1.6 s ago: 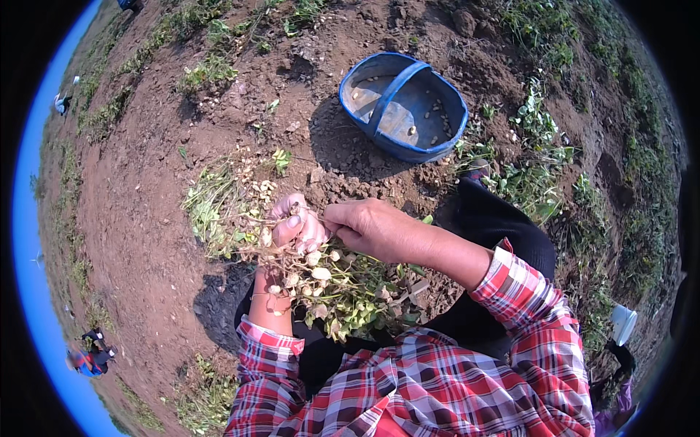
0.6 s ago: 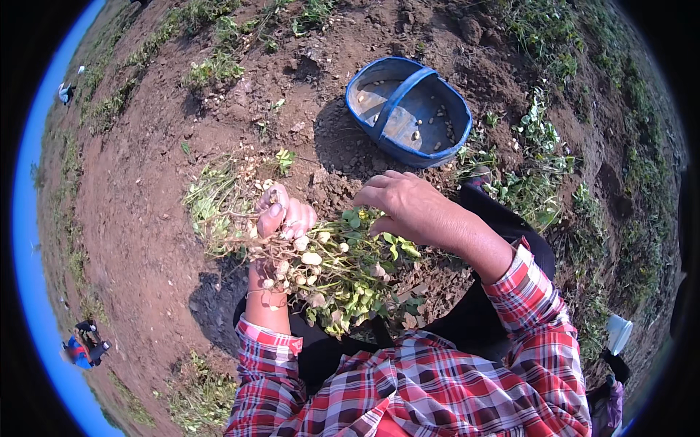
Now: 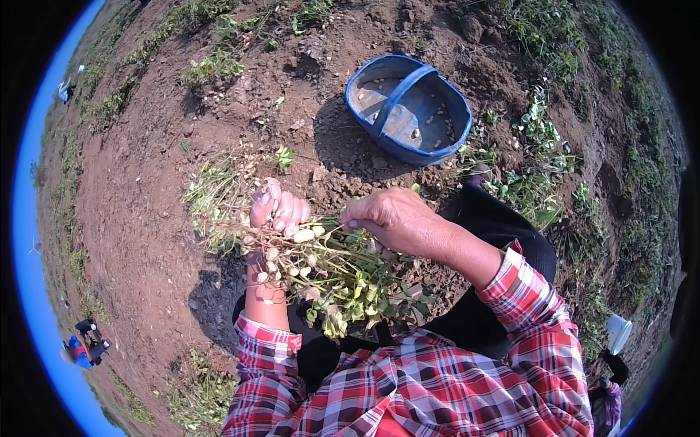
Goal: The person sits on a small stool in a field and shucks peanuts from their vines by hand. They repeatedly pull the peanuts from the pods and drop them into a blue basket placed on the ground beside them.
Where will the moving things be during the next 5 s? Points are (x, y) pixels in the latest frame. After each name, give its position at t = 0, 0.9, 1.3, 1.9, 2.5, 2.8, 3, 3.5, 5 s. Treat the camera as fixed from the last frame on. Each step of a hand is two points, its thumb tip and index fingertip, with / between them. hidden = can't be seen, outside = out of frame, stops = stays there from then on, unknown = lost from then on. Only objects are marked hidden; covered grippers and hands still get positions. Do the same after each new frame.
leafy peanut vine with pods: (326, 264) (336, 272) (341, 265) (353, 259) (346, 264) (345, 258) (347, 261) (351, 258) (356, 252)
left hand: (265, 193)/(270, 208) (298, 184)/(305, 199) (305, 180)/(311, 193) (324, 195)/(333, 188) (328, 206)/(326, 197) (327, 196)/(323, 190) (334, 198)/(333, 193) (321, 207)/(320, 185) (317, 190)/(317, 184)
right hand: (357, 227)/(353, 226) (343, 230)/(343, 222) (393, 169)/(392, 153) (363, 206)/(361, 202) (393, 161)/(406, 153) (356, 199)/(361, 187) (351, 209)/(354, 198) (374, 177)/(379, 162) (358, 187)/(347, 181)

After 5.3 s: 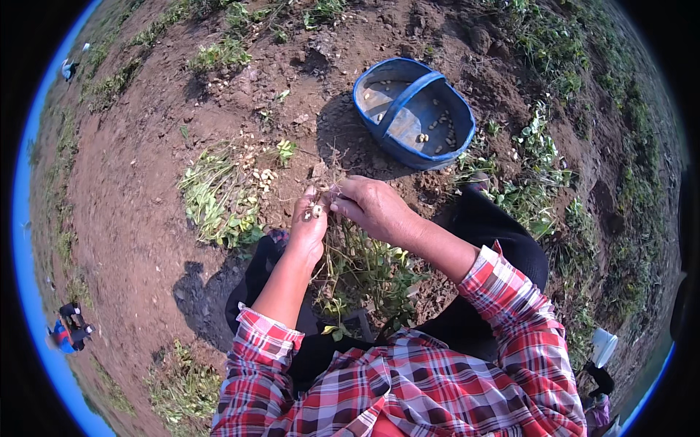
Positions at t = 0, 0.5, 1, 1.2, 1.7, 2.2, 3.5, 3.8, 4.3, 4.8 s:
left hand: (327, 192)/(315, 188) (313, 176)/(294, 181) (344, 202)/(333, 185) (337, 202)/(327, 183) (308, 209)/(300, 191) (296, 197)/(295, 183) (307, 190)/(304, 190) (296, 183)/(294, 183) (288, 176)/(294, 180) (286, 176)/(292, 182)
right hand: (337, 210)/(345, 202) (413, 160)/(422, 150) (360, 205)/(360, 196) (374, 200)/(367, 195) (368, 201)/(362, 187) (362, 208)/(360, 205) (359, 181)/(372, 187) (423, 139)/(427, 119) (358, 223)/(360, 215) (359, 211)/(359, 206)

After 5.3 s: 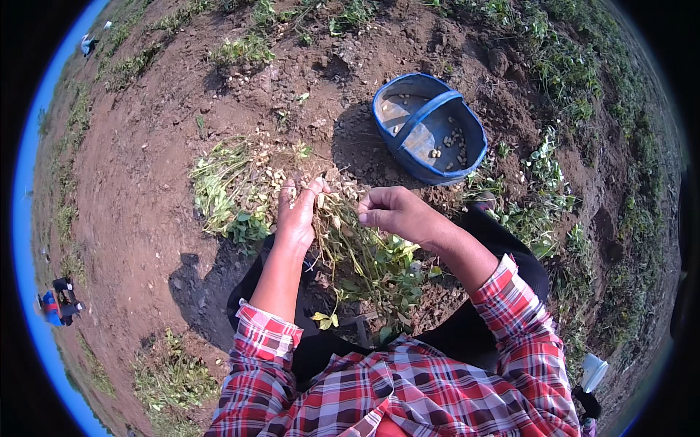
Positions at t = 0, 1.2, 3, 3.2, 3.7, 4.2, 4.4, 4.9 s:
leafy peanut vine with pods: (363, 251) (370, 244) (364, 246) (363, 250) (360, 249) (244, 199) (172, 290) hidden
left hand: (309, 181)/(315, 185) (326, 180)/(316, 174) (329, 180)/(322, 177) (341, 183)/(333, 179) (338, 176)/(336, 173) (172, 197)/(165, 191) (154, 274)/(146, 266) (216, 334)/(205, 327)
right hand: (360, 220)/(363, 221) (370, 208)/(374, 205) (367, 220)/(367, 216) (373, 227)/(373, 225) (370, 233)/(369, 228) (438, 155)/(440, 131) (428, 160)/(429, 137) (409, 183)/(405, 161)

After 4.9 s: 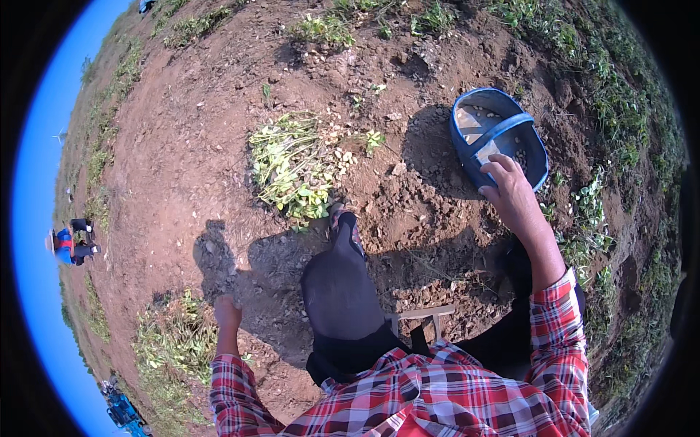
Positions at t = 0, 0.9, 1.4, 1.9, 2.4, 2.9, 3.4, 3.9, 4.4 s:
leafy peanut vine with pods: hidden (293, 154) (338, 179) (430, 246) (421, 220) (435, 248) (440, 245) (430, 248) (440, 251)
left hand: (245, 303)/(235, 294) (316, 157)/(304, 146) (349, 143)/(346, 136) (441, 241)/(435, 211) (419, 198)/(411, 174) (439, 227)/(433, 200) (443, 213)/(438, 195) (432, 205)/(426, 193) (446, 224)/(448, 209)
right hand: (492, 192)/(493, 171) (473, 237)/(469, 214) (440, 228)/(442, 198) (464, 212)/(467, 198) (461, 222)/(461, 209) (440, 225)/(451, 216) (454, 219)/(460, 206) (437, 246)/(443, 239) (461, 214)/(465, 207)

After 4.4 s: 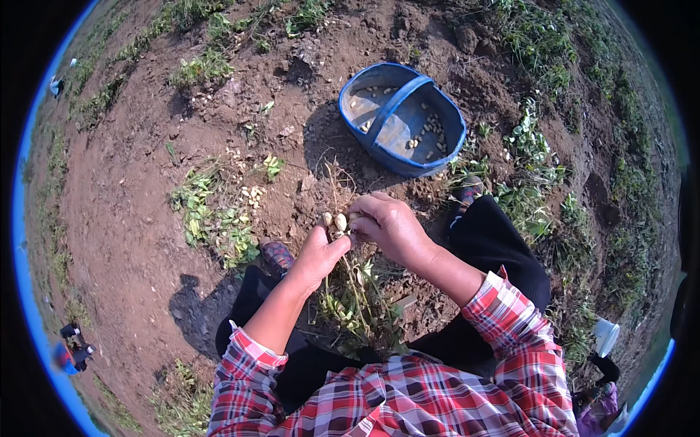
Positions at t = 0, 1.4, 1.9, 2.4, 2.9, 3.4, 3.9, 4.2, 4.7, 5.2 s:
leafy peanut vine with pods: (350, 268) (347, 253) (337, 239) (343, 222) (342, 231) (347, 230) (340, 234) (357, 231) (353, 233) (345, 242)
left hand: (349, 236)/(349, 217) (354, 223)/(334, 197) (337, 215)/(317, 197) (354, 221)/(332, 189) (342, 209)/(319, 190) (352, 217)/(333, 184) (347, 204)/(342, 186) (347, 215)/(341, 184) (339, 207)/(335, 189) (299, 209)/(311, 194)
right hand: (356, 224)/(357, 215) (348, 217)/(356, 213) (365, 222)/(358, 220) (353, 203)/(368, 211) (365, 210)/(364, 216) (354, 214)/(361, 206) (403, 157)/(417, 151) (388, 172)/(385, 146) (353, 205)/(358, 188) (354, 192)/(355, 176)

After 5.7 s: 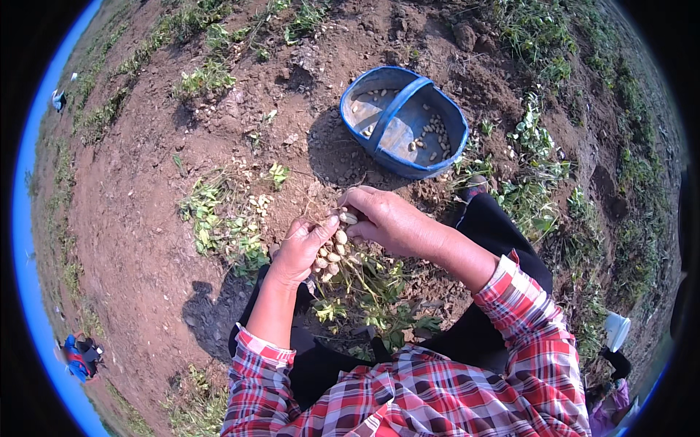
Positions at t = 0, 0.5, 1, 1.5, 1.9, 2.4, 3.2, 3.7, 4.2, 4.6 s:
left hand: (333, 218)/(341, 213) (336, 236)/(349, 227) (335, 224)/(347, 220) (329, 214)/(339, 226) (338, 215)/(342, 213) (341, 215)/(346, 208) (322, 209)/(334, 197) (336, 221)/(345, 215) (330, 225)/(337, 202) (327, 228)/(336, 227)
right hand: (350, 232)/(342, 206) (349, 241)/(353, 236) (342, 224)/(345, 224) (415, 153)/(415, 128) (367, 216)/(370, 207) (344, 231)/(354, 225) (352, 249)/(343, 226) (360, 217)/(359, 204) (345, 241)/(344, 226) (343, 218)/(352, 216)

